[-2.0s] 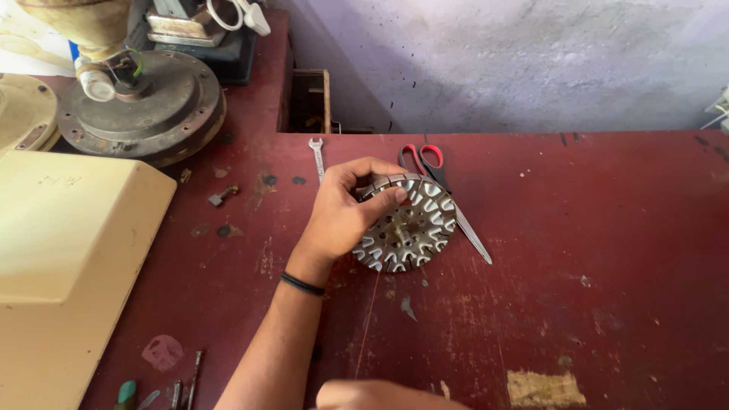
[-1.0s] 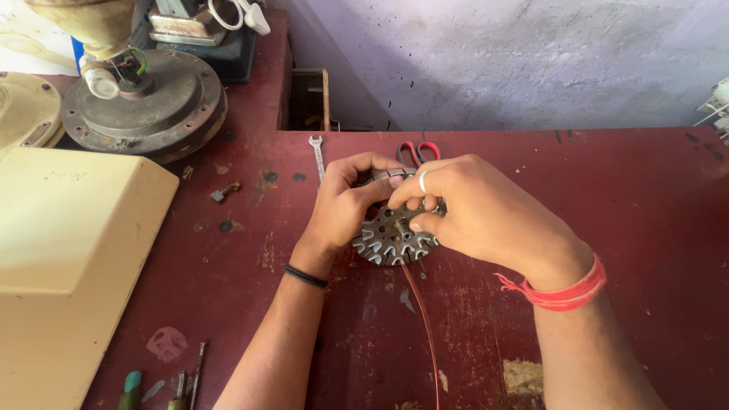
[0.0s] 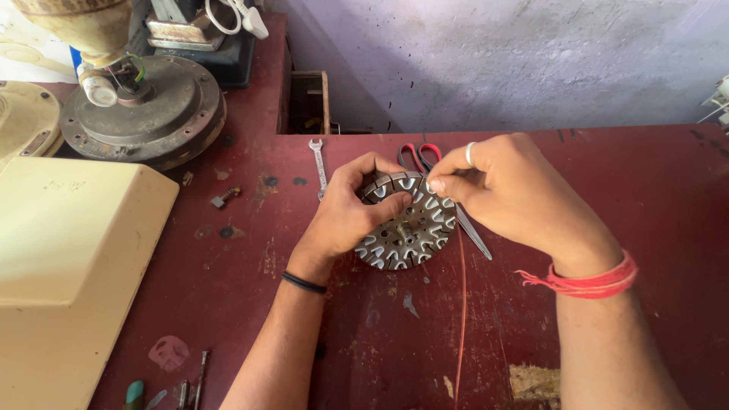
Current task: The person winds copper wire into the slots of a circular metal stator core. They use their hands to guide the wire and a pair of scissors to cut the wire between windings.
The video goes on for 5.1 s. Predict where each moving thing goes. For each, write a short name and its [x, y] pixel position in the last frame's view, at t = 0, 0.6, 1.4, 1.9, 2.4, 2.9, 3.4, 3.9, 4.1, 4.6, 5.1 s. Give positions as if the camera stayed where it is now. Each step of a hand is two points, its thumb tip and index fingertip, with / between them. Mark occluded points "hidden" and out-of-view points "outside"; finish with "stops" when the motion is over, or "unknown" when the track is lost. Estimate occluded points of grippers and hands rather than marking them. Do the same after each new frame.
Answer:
round slotted metal stator core: [403, 222] [404, 223] [407, 223] [405, 223] [402, 223] [399, 224] [399, 222] [418, 208] [408, 222] stops
thin copper wire: [464, 285] [442, 291] [443, 287] [455, 280] [450, 279] [461, 276] [496, 289] hidden hidden hidden hidden
left hand: [408, 200]/[403, 183] [414, 204]/[407, 183] [412, 202]/[416, 151] [411, 199]/[418, 168] [388, 191]/[404, 173] [370, 182]/[389, 183] [380, 178]/[389, 187] [403, 183]/[417, 170] [407, 188]/[417, 164] [411, 209]/[415, 177] [407, 211]/[411, 180]
right hand: [440, 185]/[433, 177] [420, 165]/[426, 158] [420, 162]/[424, 153] [441, 160]/[428, 155] [420, 202]/[418, 201] [409, 206]/[406, 207] [426, 227]/[427, 229] [344, 306]/[353, 300] [335, 335]/[356, 343] [315, 321]/[318, 311] [307, 350]/[321, 336]

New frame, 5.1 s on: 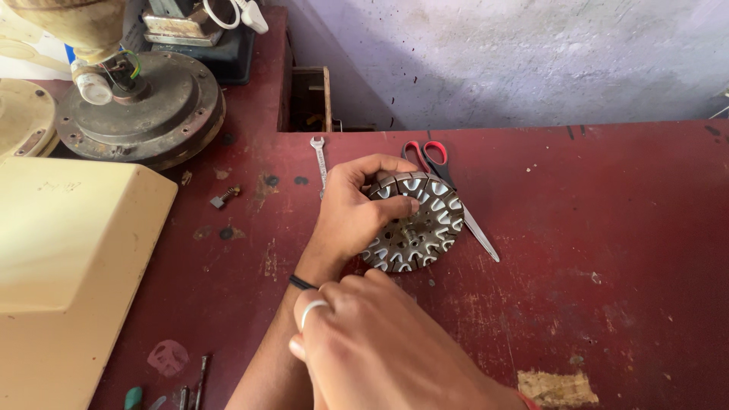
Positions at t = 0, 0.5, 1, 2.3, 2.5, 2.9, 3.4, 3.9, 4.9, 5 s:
thin copper wire: hidden [374, 299] [403, 302] [403, 304] [404, 304] [401, 302] [402, 294] [420, 293] [428, 285] [427, 285]
left hand: [411, 207]/[415, 176] [408, 201]/[414, 177] [400, 182]/[411, 165] [389, 179]/[401, 164] [391, 180]/[403, 166] [398, 178]/[406, 172] [401, 179]/[406, 172] [414, 196]/[404, 176] [419, 201]/[411, 166] [419, 200]/[411, 165]
right hand: [309, 351]/[323, 337] outside [438, 194]/[433, 150] [416, 196]/[404, 155] [416, 196]/[406, 158] [418, 175]/[425, 144] [423, 237]/[385, 215] [438, 200]/[449, 200] [449, 169]/[442, 175] [461, 174]/[455, 180]

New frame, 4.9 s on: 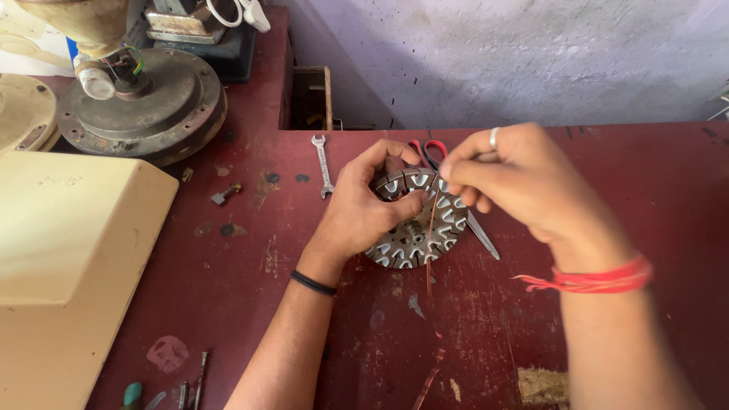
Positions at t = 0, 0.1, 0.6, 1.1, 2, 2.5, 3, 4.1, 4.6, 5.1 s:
round slotted metal stator core: [415, 221] [414, 221] [411, 223] [412, 224] [412, 223] [410, 223] [409, 223] [410, 222] [408, 220] [427, 210]
thin copper wire: [429, 285] [428, 285] [433, 308] [435, 307] [429, 316] [432, 311] [423, 307] [425, 309] [455, 322] hidden
left hand: [421, 201]/[414, 167] [421, 200]/[414, 166] [424, 202]/[416, 167] [423, 201]/[426, 152] [418, 201]/[429, 150] [418, 199]/[420, 170] [412, 199]/[425, 161] [393, 185]/[403, 177] [401, 184]/[404, 177] [412, 185]/[424, 175]
right hand: [452, 171]/[444, 176] [463, 175]/[458, 181] [429, 208]/[434, 224] [446, 178]/[441, 162] [422, 205]/[421, 168] [423, 203]/[441, 174] [434, 202]/[424, 201] [429, 200]/[427, 193] [438, 242]/[442, 242] [347, 297]/[355, 292]

